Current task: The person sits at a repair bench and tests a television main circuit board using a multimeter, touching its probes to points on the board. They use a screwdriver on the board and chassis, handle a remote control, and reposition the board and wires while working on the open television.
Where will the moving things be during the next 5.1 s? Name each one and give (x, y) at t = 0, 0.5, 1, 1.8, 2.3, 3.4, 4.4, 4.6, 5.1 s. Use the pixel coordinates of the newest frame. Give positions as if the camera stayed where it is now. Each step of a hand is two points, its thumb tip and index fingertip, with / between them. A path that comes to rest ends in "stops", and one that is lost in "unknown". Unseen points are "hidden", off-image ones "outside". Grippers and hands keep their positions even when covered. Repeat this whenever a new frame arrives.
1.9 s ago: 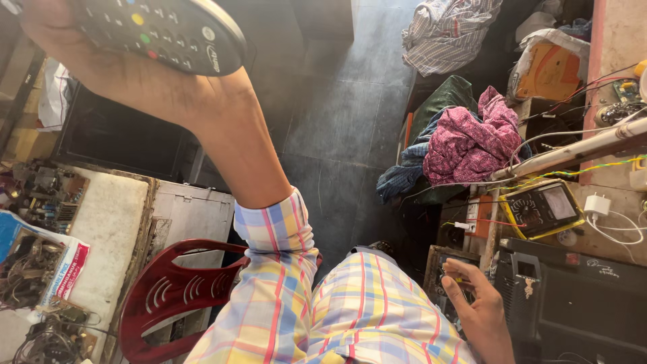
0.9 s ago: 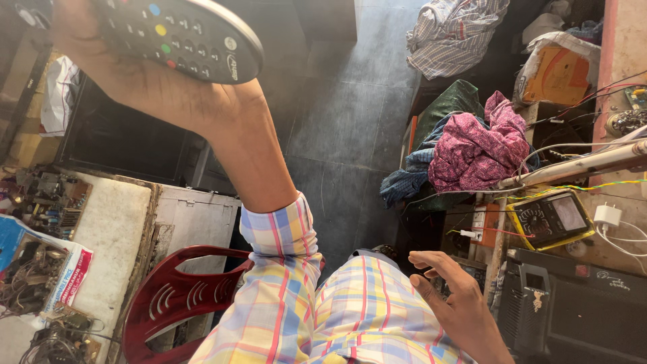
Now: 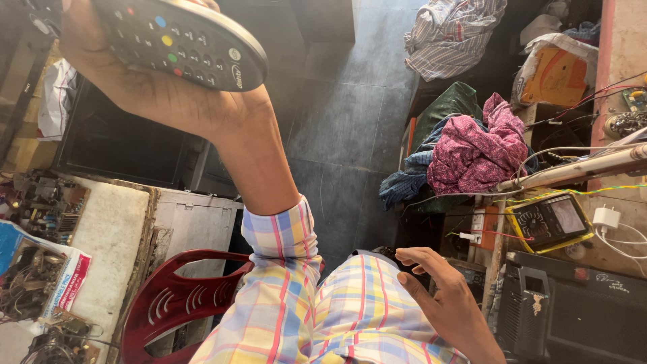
black remote control: (152, 35) (152, 26) (159, 28) (182, 85) (188, 77) (195, 77) stops
left hand: (111, 30)/(123, 19) (122, 14)/outside (122, 23)/(127, 3) (139, 64)/(173, 48) (151, 58)/(184, 40) (160, 60)/(194, 47) (158, 63)/(192, 47) (159, 62)/(193, 46) (164, 63)/(193, 43)
right hand: (399, 277)/(400, 255) (397, 274)/(397, 253) (388, 256)/(389, 229) (286, 224)/(305, 108) (290, 220)/(313, 101) (292, 218)/(318, 102) (293, 215)/(313, 101) (293, 216)/(312, 102) (296, 217)/(318, 104)

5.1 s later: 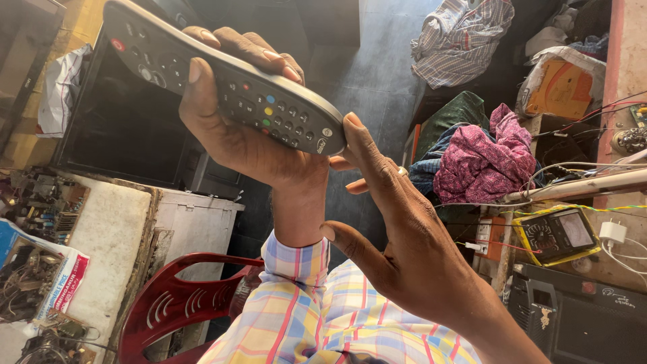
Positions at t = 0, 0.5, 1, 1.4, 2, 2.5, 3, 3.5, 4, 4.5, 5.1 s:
black remote control: (224, 83) (227, 86) (249, 85) (275, 82) (349, 127) (342, 129) (318, 116) (290, 117) (278, 114) (274, 115) (468, 255)
left hand: (195, 72)/(226, 52) (193, 71)/(231, 58) (216, 72)/(247, 51) (223, 76)/(254, 29) (310, 136)/(343, 88) (317, 140)/(346, 95) (299, 126)/(325, 77) (268, 126)/(291, 79) (253, 122)/(272, 75) (249, 125)/(267, 75) (461, 274)/(473, 257)
right hand: (324, 233)/(356, 119) (323, 233)/(352, 121) (336, 228)/(372, 124) (366, 227)/(397, 137) (411, 192)/(435, 130) (404, 199)/(428, 142) (392, 207)/(408, 146) (366, 212)/(385, 141) (349, 210)/(370, 132) (344, 208)/(365, 132) (440, 283)/(482, 259)

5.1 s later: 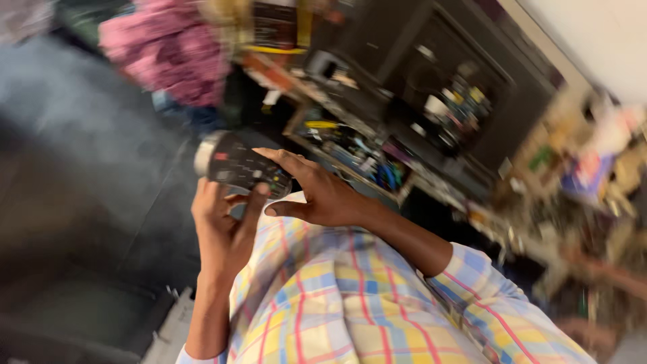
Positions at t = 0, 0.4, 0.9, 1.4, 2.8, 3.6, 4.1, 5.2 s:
black remote control: (246, 168) (474, 166) (516, 170) (523, 166) hidden hidden hidden hidden
black power cord with plug: hidden (382, 147) (382, 147) (382, 147) (397, 158) (381, 154) (389, 152) (410, 219)
left hand: (264, 185)/(250, 164) (389, 165)/(400, 128) (477, 208)/(495, 167) (454, 160)/(451, 140) (383, 155)/(381, 169) (370, 150)/(368, 162) (375, 143)/(377, 156) (364, 107)/(367, 115)
right hand: (268, 211)/(255, 154) (435, 187)/(458, 176) (503, 166)/(539, 162) (516, 160)/(547, 151) (394, 187)/(407, 169) (384, 176)/(386, 160) (395, 163)/(391, 160) (414, 293)/(416, 297)

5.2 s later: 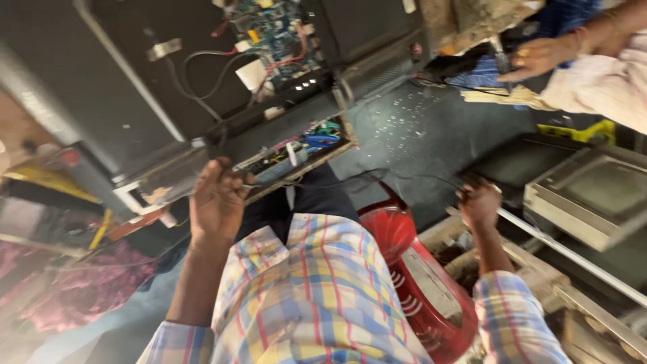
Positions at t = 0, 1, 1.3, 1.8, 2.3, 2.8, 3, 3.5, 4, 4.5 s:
black power cord with plug: (369, 177) (302, 203) (291, 195) (250, 227) (161, 289) (124, 281) (119, 281) (113, 289) (109, 283) (96, 286)
left hand: (210, 163)/(222, 161) (249, 177)/(250, 175) (268, 190)/(257, 181) (242, 217)/(251, 218) (171, 244)/(169, 243) (157, 219)/(113, 221) (149, 221)/(106, 227) (142, 222)/(99, 236) (141, 218)/(98, 236) (121, 220)/(103, 216)
right hand: (456, 185)/(461, 186) (480, 181)/(481, 174) (347, 194)/(333, 187) (324, 198)/(307, 190) (325, 192)/(314, 181) (338, 176)/(329, 159) (331, 180)/(323, 162) (317, 189)/(310, 171) (319, 192)/(309, 173) (310, 191)/(304, 175)

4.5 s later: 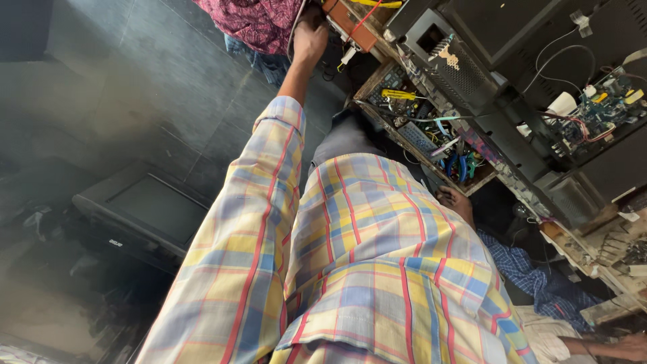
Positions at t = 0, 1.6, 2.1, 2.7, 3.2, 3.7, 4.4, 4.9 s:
multimeter in yellow case: outside outside outside outside outside outside outside (507, 2)
red and black probe leads: (362, 20) (362, 20) (359, 22) (355, 19) (343, 28) (359, 30) (367, 42) (423, 51)
left hand: (334, 5)/outside (314, 6)/outside (351, 34)/(344, 31) (346, 36)/(338, 39) (339, 44)/(326, 7) (350, 24)/outside (349, 24)/outside (384, 48)/outside
right hand: (424, 181)/(428, 167) (418, 4)/(412, 2) unknown

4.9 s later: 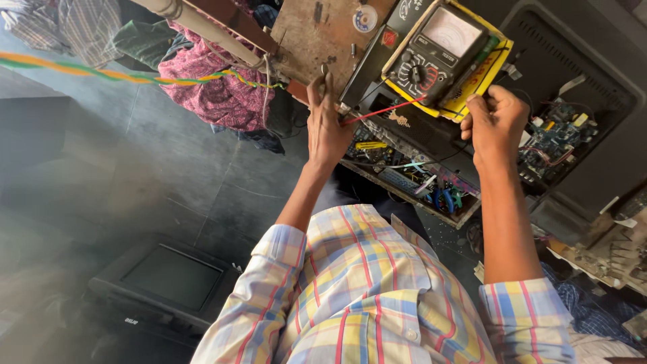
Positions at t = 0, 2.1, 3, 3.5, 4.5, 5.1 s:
multimeter in yellow case: (445, 59) (444, 75) stops
red and black probe leads: (379, 112) (379, 120) (368, 121) (347, 137) (339, 239) (393, 260)
left hand: (346, 113)/(328, 69) outside (339, 139)/(327, 111) (316, 141)/(316, 142) (325, 200)/(333, 222) (369, 128)/(361, 126)
right hand: (470, 94)/(468, 104) (368, 179)/(365, 161) (330, 133)/(328, 125) (345, 149)/(333, 137) (373, 207)/(373, 201) (455, 263)/(467, 265)

